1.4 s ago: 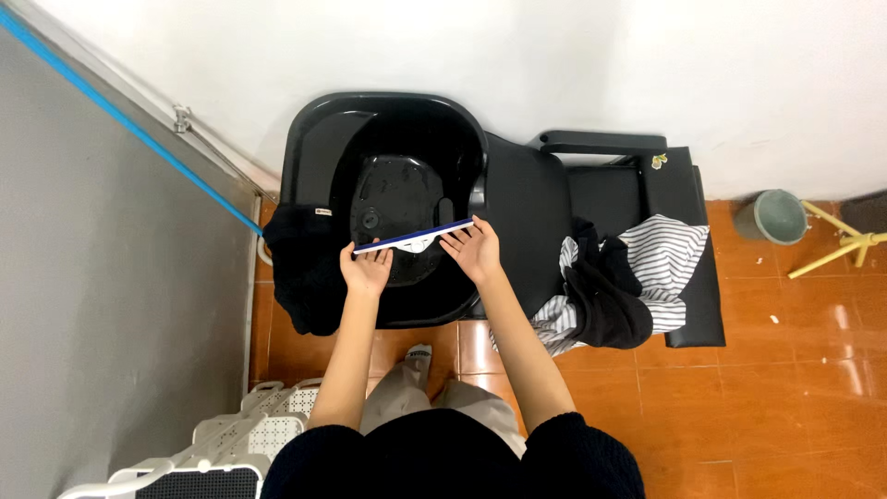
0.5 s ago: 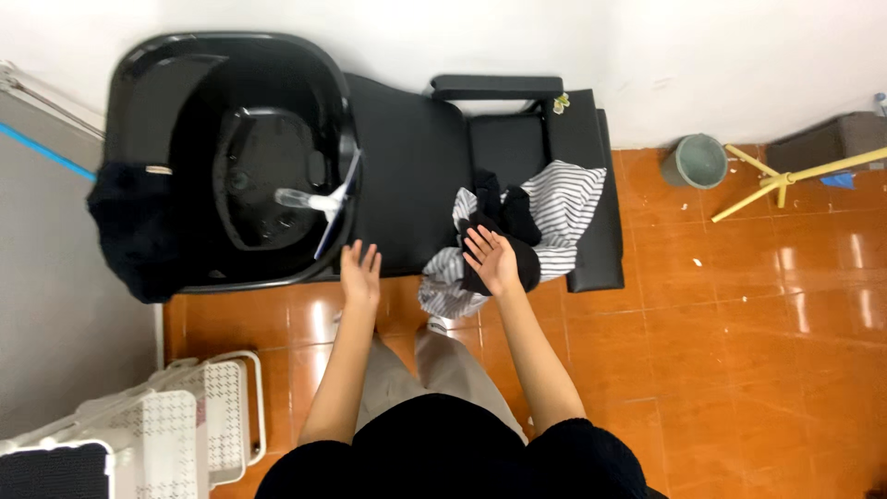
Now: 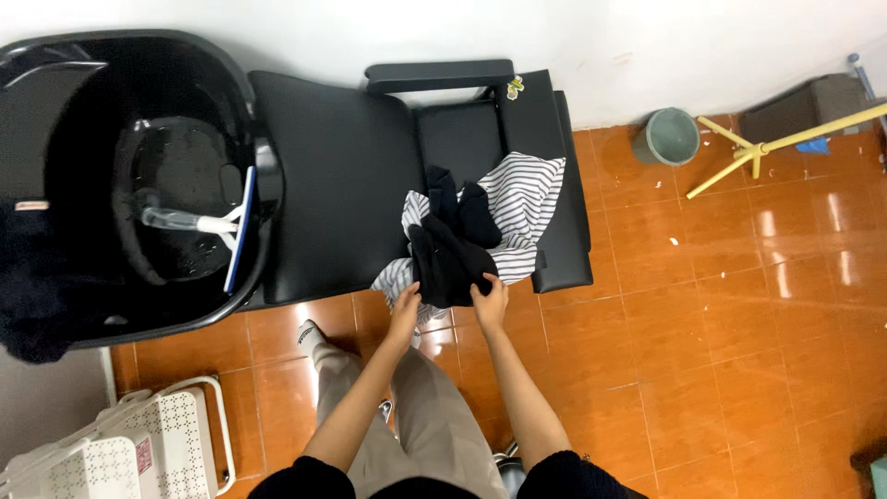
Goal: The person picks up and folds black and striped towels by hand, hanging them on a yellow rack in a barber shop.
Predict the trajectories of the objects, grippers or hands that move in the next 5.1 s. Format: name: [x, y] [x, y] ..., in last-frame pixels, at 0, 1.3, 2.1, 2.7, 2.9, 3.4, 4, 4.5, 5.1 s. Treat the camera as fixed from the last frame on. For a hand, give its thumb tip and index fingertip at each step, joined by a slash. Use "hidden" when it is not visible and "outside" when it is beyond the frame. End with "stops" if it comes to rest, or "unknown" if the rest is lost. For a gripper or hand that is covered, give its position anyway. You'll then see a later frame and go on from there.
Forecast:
black towel: [449, 263] [482, 263] [463, 393] [470, 405] [456, 418] [488, 366] [480, 384] [475, 344] [454, 307]
left hand: [419, 292]/[419, 278] [412, 213]/[420, 187] [475, 303]/[454, 286] [461, 300]/[459, 286] [461, 316]/[454, 291] [375, 275]/[380, 259] [355, 243]/[369, 234] [361, 286]/[380, 257] [351, 230]/[377, 227]
right hand: [473, 283]/[487, 270] [540, 264]/[552, 227] [470, 269]/[478, 256] [464, 294]/[474, 281] [475, 280]/[471, 277] [610, 280]/[585, 264] [622, 317]/[655, 268] [616, 270]/[589, 257] [559, 235]/[535, 235]

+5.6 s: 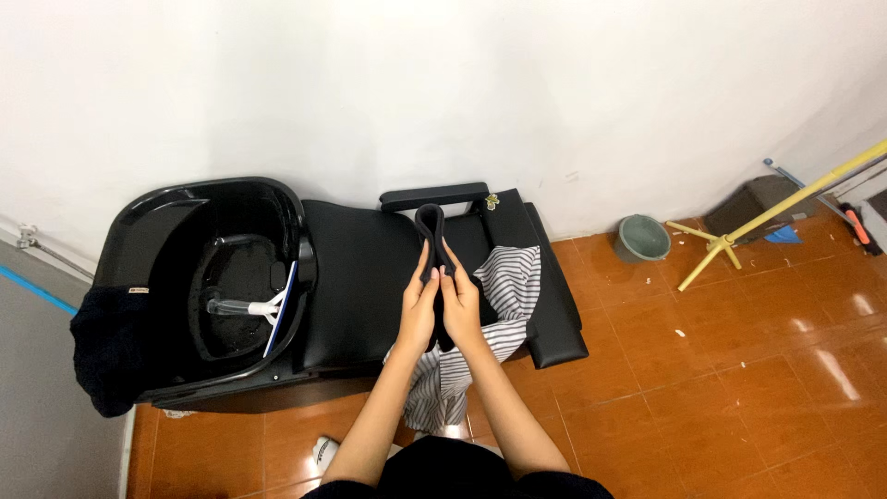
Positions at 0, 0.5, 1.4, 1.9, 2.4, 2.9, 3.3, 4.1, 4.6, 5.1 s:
black towel: [435, 256] [457, 302] [532, 351] [659, 335] [779, 310] [868, 277] outside outside outside [841, 120]
left hand: [436, 271]/[429, 246] [423, 279]/[458, 264] [534, 329]/[541, 338] [673, 293]/[685, 297] [803, 269]/[822, 273] outside outside outside outside/[886, 99] [854, 105]/[847, 102]
right hand: [442, 272]/[443, 244] [464, 295]/[469, 268] [629, 348]/[576, 329] [699, 356]/[684, 343] [866, 327]/[826, 310] outside outside outside outside [865, 102]/[846, 96]

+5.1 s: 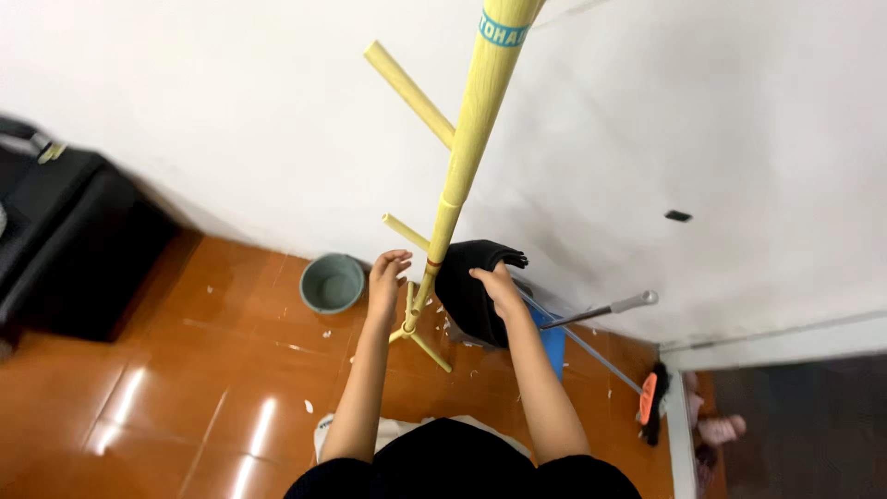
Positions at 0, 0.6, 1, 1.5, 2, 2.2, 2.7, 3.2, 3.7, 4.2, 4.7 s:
black towel: [471, 288] [445, 294] [450, 291] [461, 307] [461, 307] [461, 307] hidden hidden hidden hidden hidden
left hand: [397, 262]/[403, 255] [424, 313]/[427, 296] [444, 304]/[443, 283] [343, 343]/[341, 333] outside outside outside outside outside outside outside
right hand: [471, 274]/[477, 254] [449, 282]/[477, 250] [454, 299]/[456, 272] [394, 330]/[388, 323] [186, 418]/[180, 411] [79, 471]/[73, 464] outside outside outside outside outside

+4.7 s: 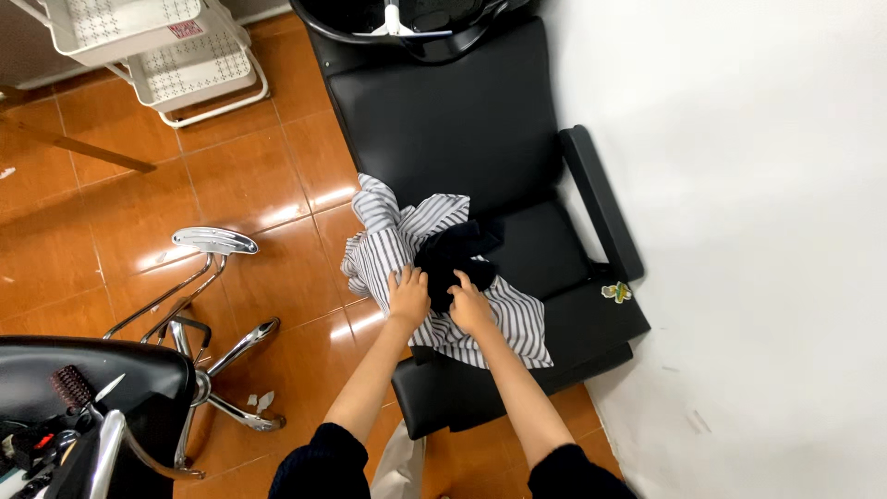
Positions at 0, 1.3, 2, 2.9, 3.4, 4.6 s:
black towel: [455, 259] [456, 254] [463, 267] [515, 410] outside outside
left hand: [424, 298]/[423, 276] [430, 301]/[426, 277] [436, 301]/[434, 280] [495, 423]/[478, 366] [450, 498]/[439, 459] outside
right hand: [453, 302]/[450, 292] [448, 305]/[450, 285] [446, 290]/[464, 276] [557, 459]/[574, 417] outside outside

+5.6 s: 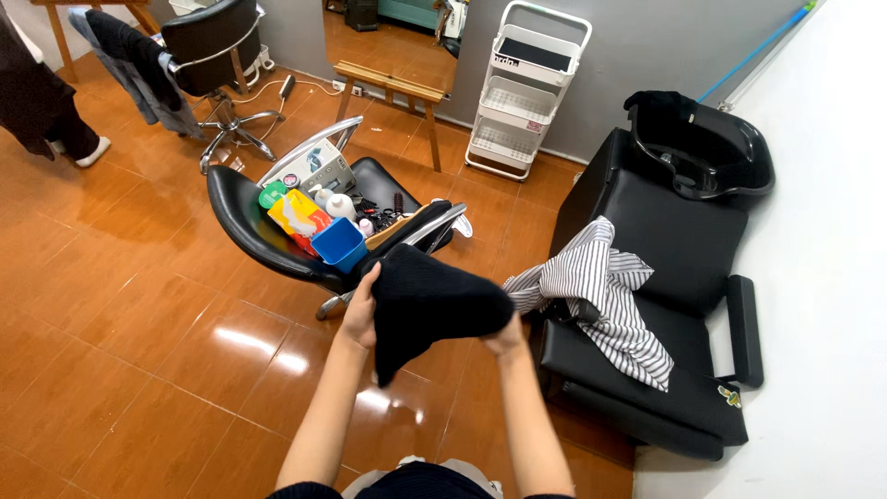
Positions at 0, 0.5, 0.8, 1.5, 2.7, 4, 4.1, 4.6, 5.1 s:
black towel: [430, 305] [471, 272] [481, 257] [497, 295] [563, 295] [747, 376] [763, 390] [792, 451] outside
left hand: [376, 264]/[406, 260] [390, 196]/[408, 201] [422, 202]/[431, 200] [449, 253]/[451, 240] [523, 221]/[521, 226] [727, 290]/[723, 294] [729, 294]/[730, 301] [782, 407]/[779, 410] outside
right hand: [496, 295]/[476, 288] [566, 239]/[556, 233] [577, 250]/[577, 241] [561, 306]/[570, 287] [690, 334]/[685, 343] [825, 454]/[811, 426] [859, 470]/[837, 438] [838, 477]/[835, 461] outside

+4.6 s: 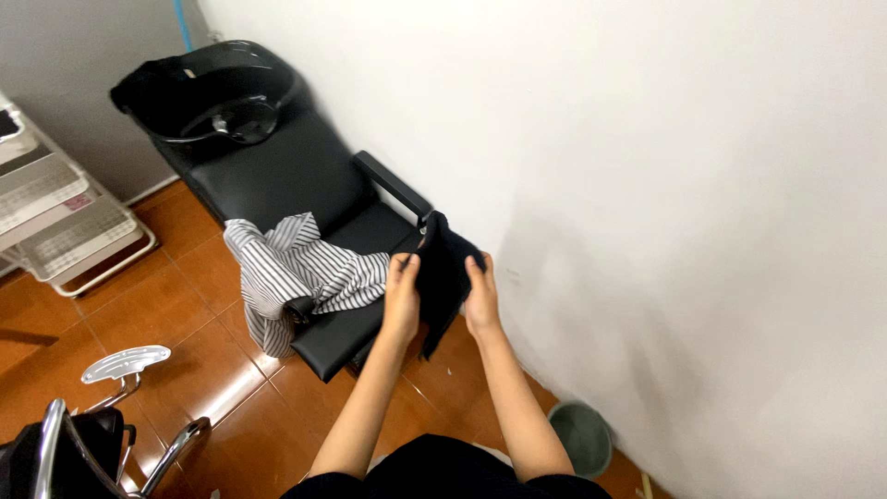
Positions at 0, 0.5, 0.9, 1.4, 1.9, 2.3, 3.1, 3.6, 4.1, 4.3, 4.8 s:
black towel: [442, 277] [483, 374] [480, 458] outside outside outside outside outside outside stops
left hand: [414, 256]/[418, 258] [462, 361]/[495, 364] [454, 452]/[466, 383] outside outside outside outside outside outside outside outside
right hand: [471, 258]/[466, 248] [478, 374]/[497, 361] [516, 479]/[531, 465] outside outside outside outside outside outside outside outside

